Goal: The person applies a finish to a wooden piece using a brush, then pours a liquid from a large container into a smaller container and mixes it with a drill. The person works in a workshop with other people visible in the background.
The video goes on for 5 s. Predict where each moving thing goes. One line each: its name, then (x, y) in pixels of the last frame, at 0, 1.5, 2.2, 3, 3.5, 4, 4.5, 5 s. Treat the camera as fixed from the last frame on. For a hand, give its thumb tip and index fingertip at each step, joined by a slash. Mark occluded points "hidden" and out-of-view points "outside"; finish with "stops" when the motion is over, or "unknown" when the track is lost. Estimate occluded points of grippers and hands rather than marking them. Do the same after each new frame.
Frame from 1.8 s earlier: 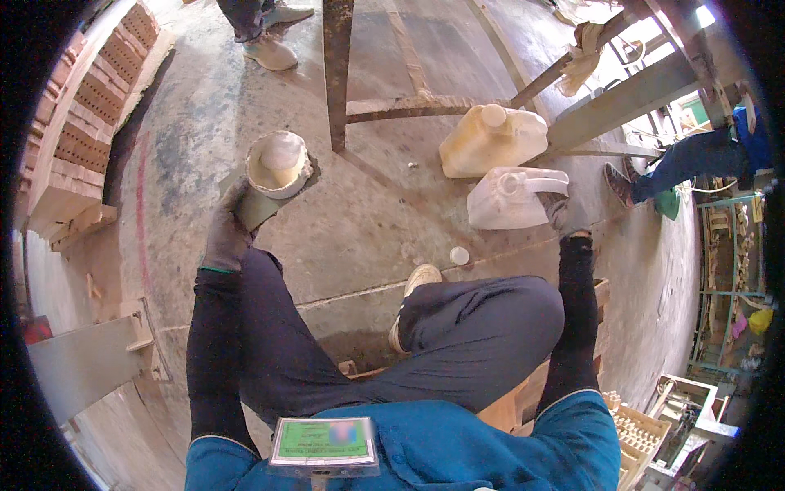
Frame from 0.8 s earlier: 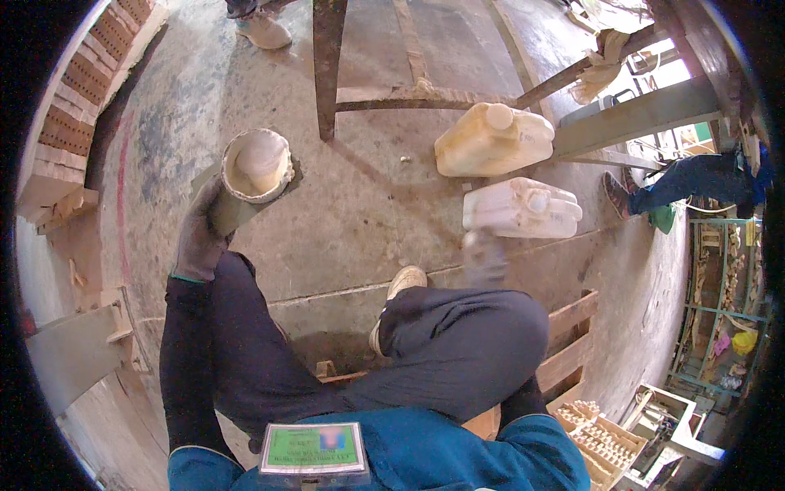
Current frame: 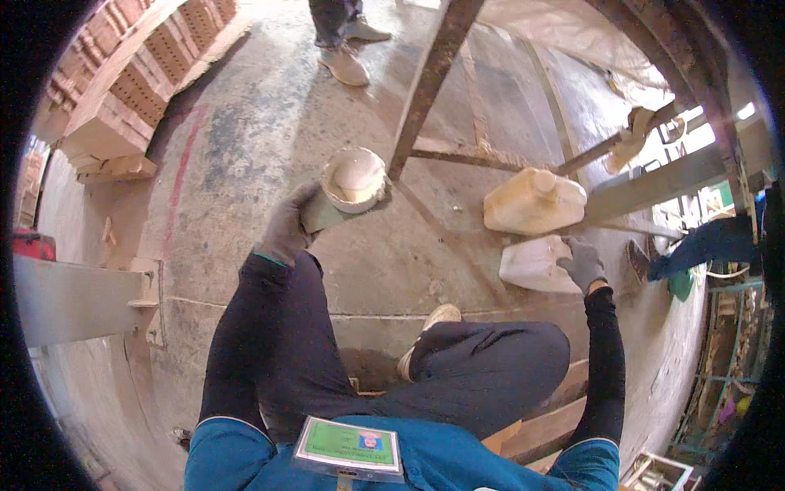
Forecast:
small white glue cup: (355, 179) (345, 176) (338, 191) hidden hidden hidden hidden hidden
dark green sheet: (323, 212) (316, 208) (301, 229) hidden hidden hidden hidden hidden
left hand: (310, 185)/(324, 184) (316, 188)/(330, 188) (304, 216)/(322, 216) unknown
right hand: (560, 262)/(565, 240) (727, 115)/(691, 83) (609, 198)/(603, 202) (513, 242)/(497, 234) (250, 113)/(286, 127) unknown

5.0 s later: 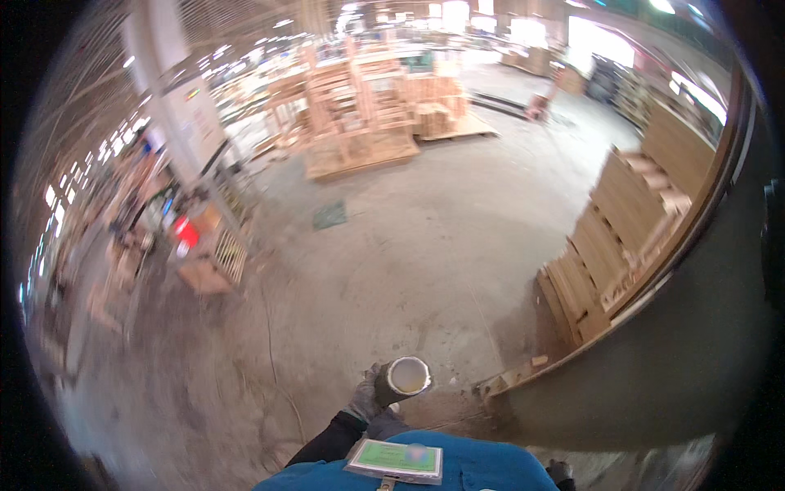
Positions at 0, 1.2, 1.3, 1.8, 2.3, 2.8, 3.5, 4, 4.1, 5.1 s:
small white glue cup: (408, 376) (437, 442) (438, 442) (438, 445) (426, 440) stops
dark green sheet: (386, 390) (415, 440) (416, 440) (427, 441) (415, 435) stops
metal mixing rod: hidden (459, 417) (459, 417) (459, 417) (459, 417) (464, 410) (437, 434) (429, 433) (428, 435) (435, 439)
left hand: (374, 369)/(391, 369) (420, 416)/(425, 420) (417, 418)/(425, 423) (424, 429)/(429, 432) (414, 429)/(416, 429) (453, 409)/(453, 403) (430, 418)/(432, 416) (412, 423)/(413, 418) (409, 428)/(408, 424) (427, 427)/(428, 427)
right hand: (547, 465)/(550, 465) (367, 463)/(361, 464) (367, 463)/(361, 465) (376, 466)/(385, 475) stops

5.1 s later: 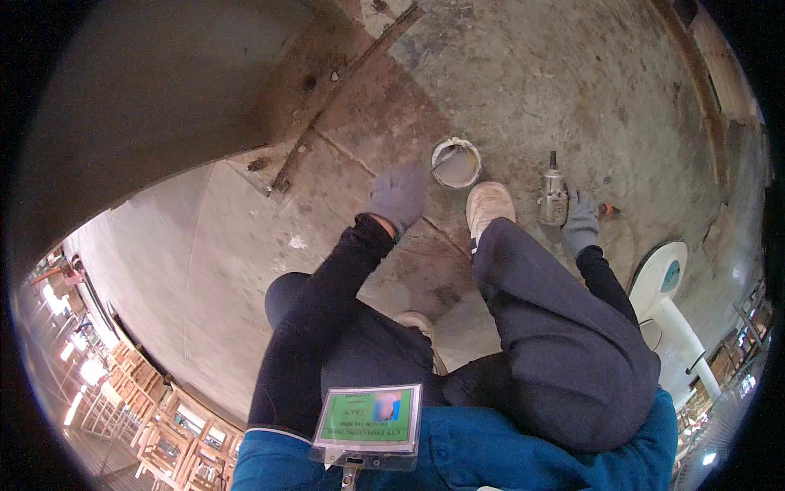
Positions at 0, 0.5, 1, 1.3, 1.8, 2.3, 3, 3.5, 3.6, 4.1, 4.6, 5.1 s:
metal pneumatic drill: (554, 198) (557, 202) (552, 267) (546, 267) (540, 270) (532, 267) (538, 269) (521, 256) (519, 258) (527, 266) (527, 265) (514, 256)
metal mixing rod: (439, 163) (450, 182) (463, 183) (464, 182) (465, 187) (463, 188) (462, 184) (459, 183) (462, 184) (471, 195) (469, 192) (455, 183)
left hand: (419, 188)/(417, 182) (433, 205)/(429, 210) (472, 178)/(485, 189) (474, 181)/(487, 188) (474, 184)/(487, 188) (472, 185)/(488, 189) (480, 185)/(489, 193) (476, 189)/(497, 197) (485, 202)/(507, 212) (509, 220)/(527, 220) (510, 222)/(525, 213) (501, 207)/(510, 211)
right hand: (568, 215)/(572, 189) (569, 229)/(576, 206) (560, 294)/(563, 260) (558, 292)/(562, 258) (558, 292)/(560, 256) (548, 291)/(550, 251) (558, 289)/(556, 253) (539, 279)/(546, 247) (538, 281)/(546, 247) (547, 277)/(558, 252) (546, 277)/(559, 252) (533, 267)/(545, 244)

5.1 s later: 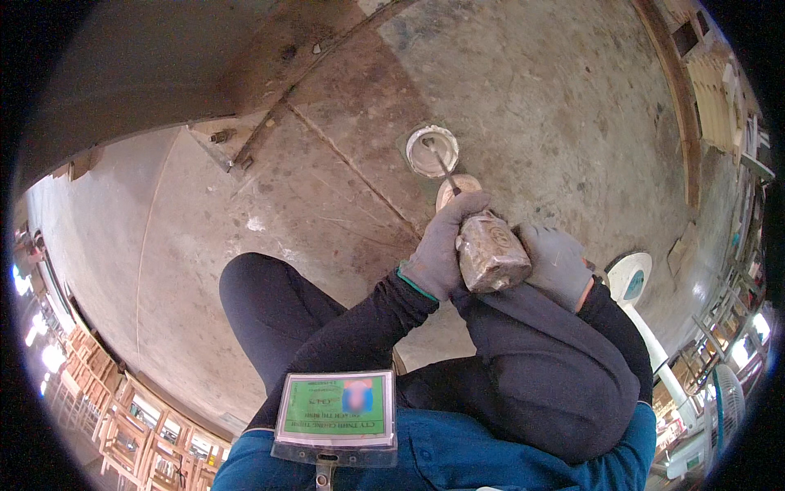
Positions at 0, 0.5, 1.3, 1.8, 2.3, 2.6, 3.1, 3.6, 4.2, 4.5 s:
metal pneumatic drill: (492, 250) (504, 258) (504, 265) (507, 268) (500, 264) (504, 264) (505, 271) (504, 270) (502, 267) (496, 254)
metal mixing rod: (443, 166) (453, 176) (444, 180) (448, 182) (446, 176) (455, 182) (449, 185) (446, 182) (446, 181) (450, 171)
left hand: (483, 198)/(492, 204) (490, 204)/(505, 207) (488, 210)/(498, 216) (490, 214)/(501, 223) (485, 207)/(498, 214) (488, 214)/(502, 213) (488, 219)/(498, 223) (488, 215)/(495, 221) (487, 214)/(496, 220) (486, 201)/(499, 207)
right hand: (508, 264)/(521, 241) (518, 274)/(529, 247) (516, 283)/(527, 253) (520, 287)/(529, 254) (518, 275)/(527, 251) (522, 276)/(533, 252) (525, 277)/(534, 257) (522, 285)/(529, 254) (522, 277)/(530, 252) (517, 266)/(528, 242)

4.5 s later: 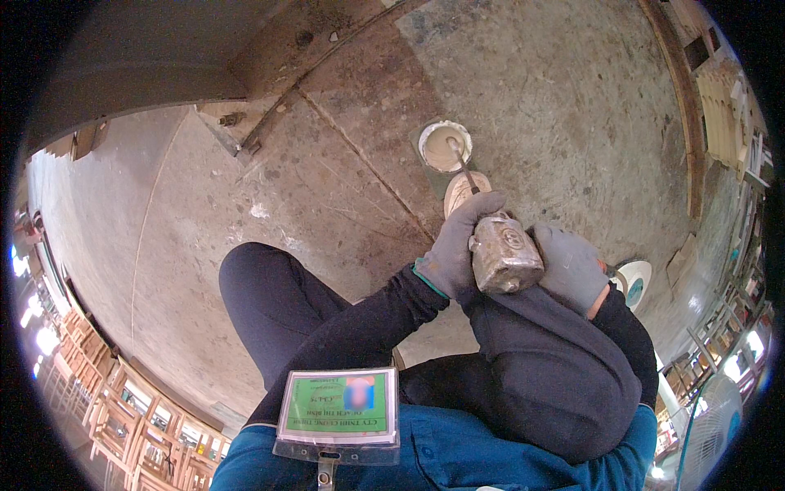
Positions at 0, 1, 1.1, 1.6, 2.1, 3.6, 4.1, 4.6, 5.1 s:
metal pneumatic drill: (505, 252) (515, 268) (515, 268) (517, 269) (524, 267) (519, 264) (508, 255) (512, 260) (517, 263)
metal mixing rod: (464, 166) (459, 178) (458, 177) (461, 180) (471, 180) (467, 176) (455, 172) (466, 173) (467, 178)
left hand: (499, 197)/(510, 204) (501, 214)/(506, 220) (499, 213)/(507, 220) (500, 215)/(508, 221) (508, 212)/(517, 219) (504, 208)/(515, 214) (496, 198)/(506, 206) (501, 200)/(508, 207) (504, 204)/(513, 212)
right hand: (524, 265)/(536, 241) (530, 286)/(539, 256) (530, 287)/(537, 255) (531, 285)/(539, 256) (536, 284)/(544, 252) (532, 282)/(543, 253) (524, 274)/(533, 244) (524, 279)/(539, 250) (531, 280)/(543, 253)

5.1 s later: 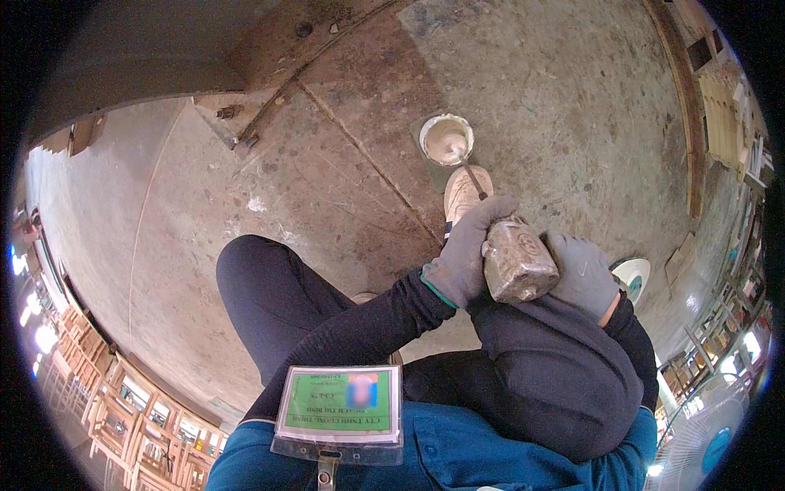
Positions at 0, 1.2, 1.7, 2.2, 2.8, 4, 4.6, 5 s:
metal pneumatic drill: (519, 259) (501, 247) (514, 254) (516, 258) (512, 232) (510, 248) (522, 256) (529, 258)
metal mixing rod: (469, 172) (458, 160) (470, 169) (468, 173) (468, 160) (459, 170) (465, 174) (473, 177)
left hand: (506, 199)/(515, 207) (493, 191)/(501, 200) (504, 193)/(512, 205) (503, 199)/(512, 208) (403, 120)/(394, 101) (478, 183)/(505, 194) (494, 191)/(510, 202) (502, 191)/(520, 205)
right hand: (533, 276)/(545, 249) (519, 262)/(532, 240) (527, 269)/(541, 243) (529, 276)/(545, 251) (526, 255)/(536, 224) (524, 273)/(536, 243) (535, 279)/(545, 250) (544, 279)/(549, 250)

